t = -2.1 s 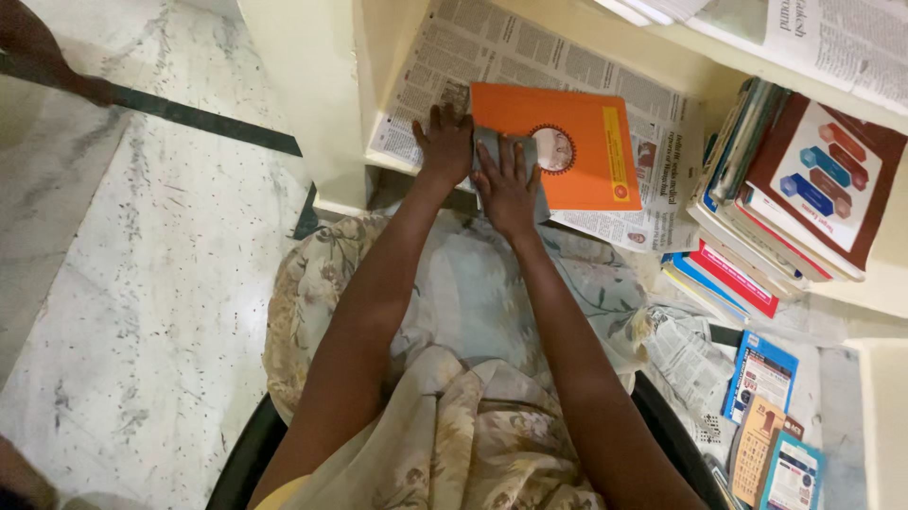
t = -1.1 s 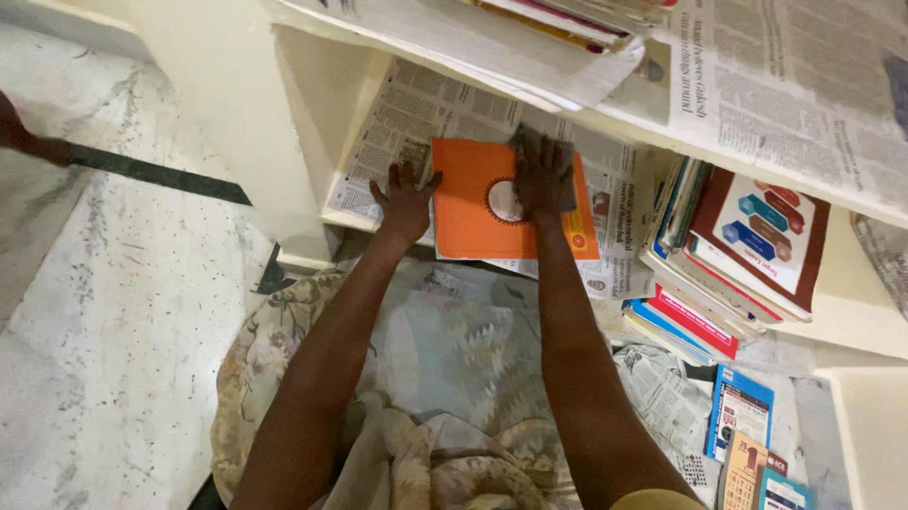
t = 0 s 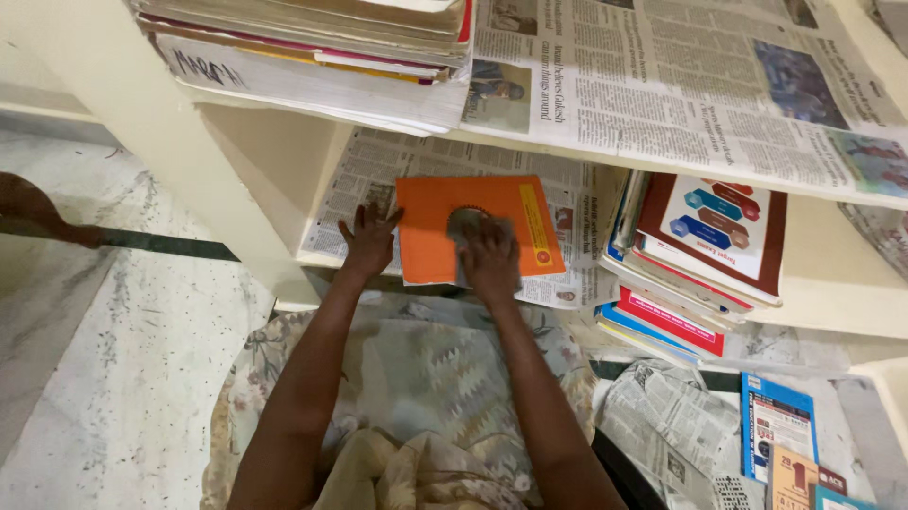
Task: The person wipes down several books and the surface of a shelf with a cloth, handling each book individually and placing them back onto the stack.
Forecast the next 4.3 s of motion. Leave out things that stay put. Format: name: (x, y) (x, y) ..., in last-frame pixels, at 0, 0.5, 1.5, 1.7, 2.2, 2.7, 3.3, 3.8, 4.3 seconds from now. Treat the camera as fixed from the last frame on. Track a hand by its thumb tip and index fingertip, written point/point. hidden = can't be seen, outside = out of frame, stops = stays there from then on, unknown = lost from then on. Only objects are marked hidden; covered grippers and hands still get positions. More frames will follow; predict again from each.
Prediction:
orange book: (477, 227) (481, 227) (483, 214) (482, 211) (501, 213) (500, 213) (494, 208) (493, 219) (514, 221)
gray cloth: (487, 248) (474, 253) (458, 236) (470, 184) (489, 190) (439, 209) (476, 196) (520, 197) (450, 224)
left hand: (390, 239)/(400, 212) (428, 297)/(447, 247) (439, 245)/(437, 231) (439, 229)/(438, 216) (430, 224)/(432, 211) (424, 227)/(424, 229) (428, 229)/(427, 222) (429, 230)/(429, 222) (435, 239)/(434, 224)
right hand: (463, 252)/(471, 231) (451, 269)/(457, 237) (467, 254)/(457, 227) (479, 212)/(473, 185) (491, 202)/(473, 183) (427, 250)/(417, 221) (465, 230)/(453, 196) (528, 213)/(532, 185) (484, 229)/(467, 199)

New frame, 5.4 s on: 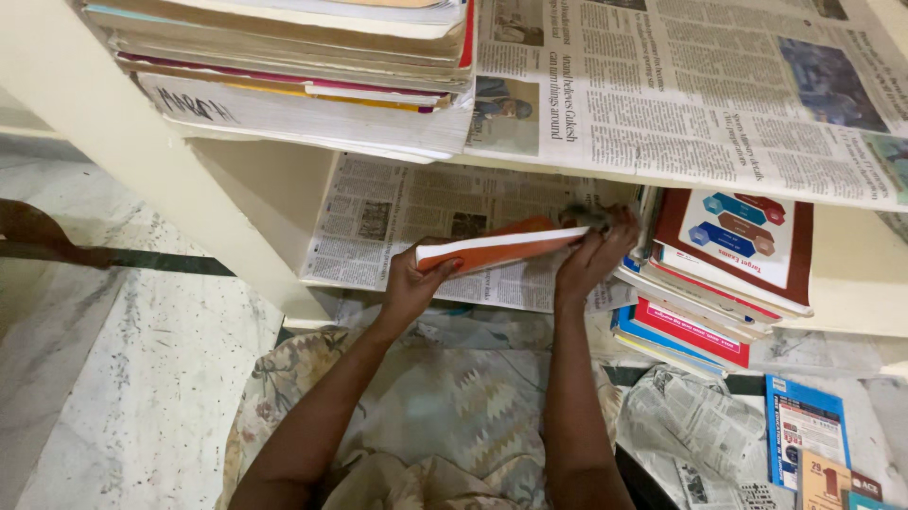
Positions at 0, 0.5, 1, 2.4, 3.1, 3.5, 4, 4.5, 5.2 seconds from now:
orange book: (511, 248) (513, 241) (521, 254) (527, 242) (539, 235) (482, 271) (428, 261) (434, 264) (431, 255)
gray cloth: (586, 220) (542, 253) (660, 220) (453, 289) (427, 274) (551, 271) (451, 235) (471, 248) (431, 305)
left hand: (457, 264)/(454, 252) (462, 271)/(459, 260) (428, 250)/(421, 228) (469, 287)/(477, 265) (459, 296)/(460, 275) (438, 251)/(440, 240) (374, 228)/(369, 218) (379, 233)/(367, 224) (381, 233)/(367, 223)
right hand: (598, 228)/(613, 207) (500, 247)/(495, 235) (688, 247)/(653, 228) (465, 271)/(468, 260) (461, 296)/(467, 253) (563, 220)/(578, 215) (465, 242)/(472, 232) (485, 237)/(488, 246) (433, 268)/(439, 248)

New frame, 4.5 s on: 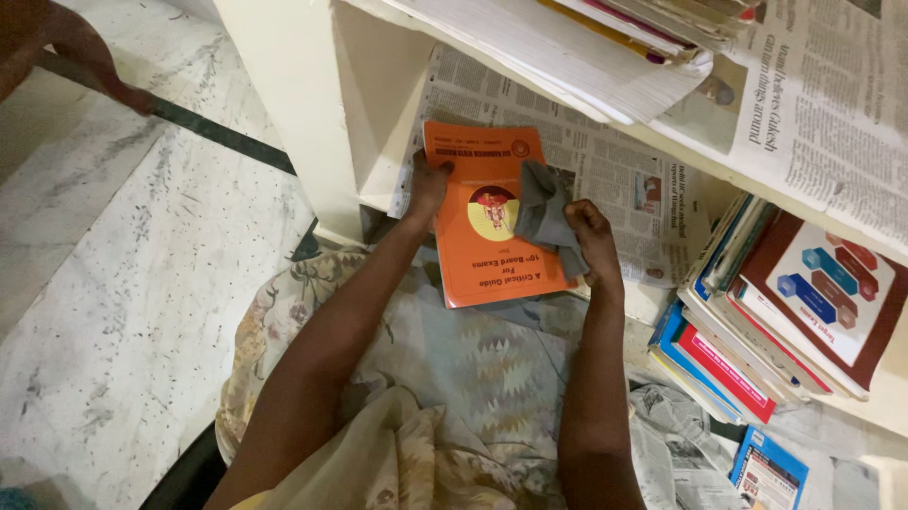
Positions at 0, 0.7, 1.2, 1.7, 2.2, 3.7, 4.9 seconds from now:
gray cloth: (546, 213) (491, 261) (563, 177) (492, 221) (493, 226) (510, 238) (559, 227)
left hand: (449, 164)/(436, 150) (452, 165)/(436, 150) (454, 163)/(440, 145) (474, 171)/(442, 136) (479, 202)/(438, 131) (440, 174)/(440, 125) (445, 165)/(444, 146)
right hand: (567, 206)/(564, 216) (508, 223)/(518, 204) (580, 201)/(591, 193) (498, 227)/(508, 198) (490, 220)/(502, 193) (481, 241)/(486, 210) (539, 216)/(556, 188)

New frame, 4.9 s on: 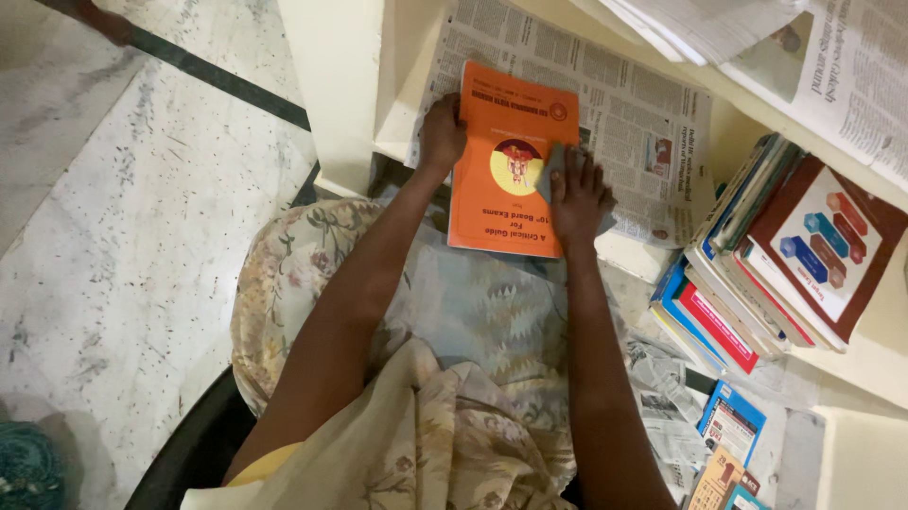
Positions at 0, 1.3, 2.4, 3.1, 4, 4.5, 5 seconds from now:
gray cloth: (573, 188) (580, 133) (514, 123) (587, 144) (532, 226) (527, 104) (577, 152)
left hand: (460, 119)/(461, 98) (464, 139)/(472, 108) (466, 142)/(466, 116) (470, 141)/(470, 111) (472, 131)/(471, 104) (463, 132)/(465, 107) (464, 135)/(468, 113)
right hand: (555, 176)/(572, 149) (565, 120)/(580, 98) (486, 116)/(496, 89) (569, 132)/(588, 110) (517, 232)/(526, 199) (501, 100)/(510, 68) (554, 136)/(569, 108)

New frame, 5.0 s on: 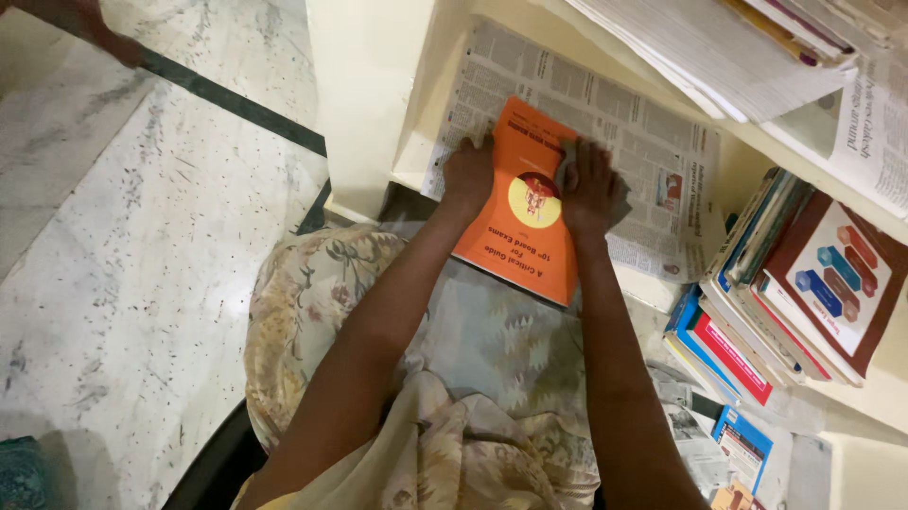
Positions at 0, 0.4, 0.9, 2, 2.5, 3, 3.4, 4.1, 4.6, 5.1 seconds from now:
orange book: (528, 200) (533, 198) (529, 195) (551, 183) (638, 259) (620, 356) (700, 433) (707, 470) (661, 453) (697, 466)
gray cloth: (596, 184) (506, 258) (597, 158) (596, 267) (692, 412) (764, 471) outside outside (697, 467) outside
left hand: (482, 162)/(486, 139) (482, 155)/(486, 142) (484, 152)/(490, 131) (491, 150)/(487, 132) (526, 300)/(543, 269) (533, 392)/(567, 353) (580, 479)/(612, 427) (562, 499)/(616, 438) (597, 500)/(621, 437) (623, 507)/(634, 463)
right hand: (574, 167)/(589, 140) (469, 262)/(479, 223) (568, 137)/(585, 113) (569, 278)/(556, 237) (672, 390)/(689, 352) (763, 497)/(737, 454) outside outside/(637, 483) outside/(662, 425) outside

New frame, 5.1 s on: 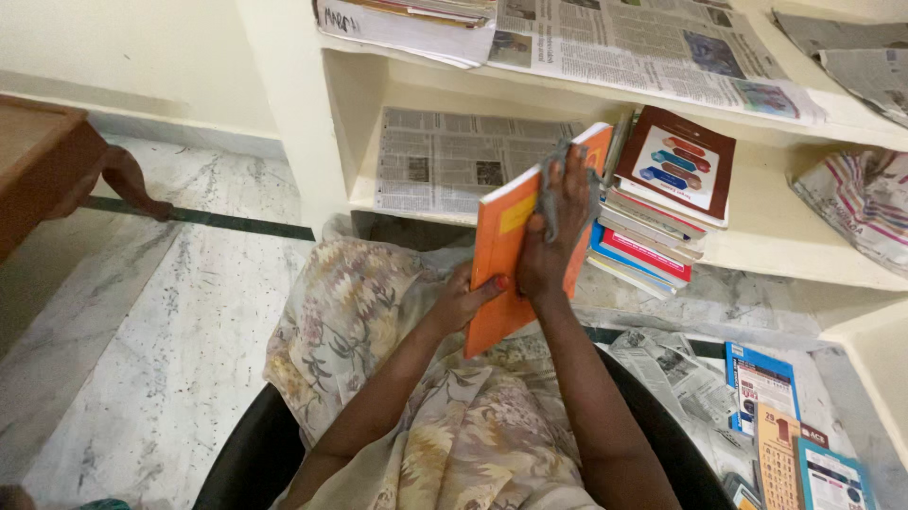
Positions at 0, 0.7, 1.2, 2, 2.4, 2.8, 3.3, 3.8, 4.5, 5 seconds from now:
orange book: (532, 238) (460, 184) (477, 222) (464, 219) (476, 230) (511, 270) (527, 289) (523, 282) (541, 301) (539, 306)
gray cloth: (565, 187) (539, 280) (495, 149) (504, 135) (456, 274) (591, 193) (607, 199) (580, 294) (555, 243) (597, 244)
left hand: (500, 280)/(506, 262) (472, 238)/(452, 203) (424, 230)/(445, 215) (416, 230)/(445, 217) (434, 255)/(455, 244) (469, 258)/(497, 249) (501, 271)/(506, 264) (492, 255)/(497, 250) (526, 287)/(531, 274) (530, 291)/(533, 285)
right hand: (538, 217)/(554, 164) (525, 278)/(533, 259) (484, 189)/(501, 142) (501, 163)/(512, 122) (446, 306)/(441, 267) (584, 220)/(582, 214) (618, 204)/(598, 214) (575, 294)/(549, 296) (530, 262)/(548, 246) (584, 256)/(579, 251)

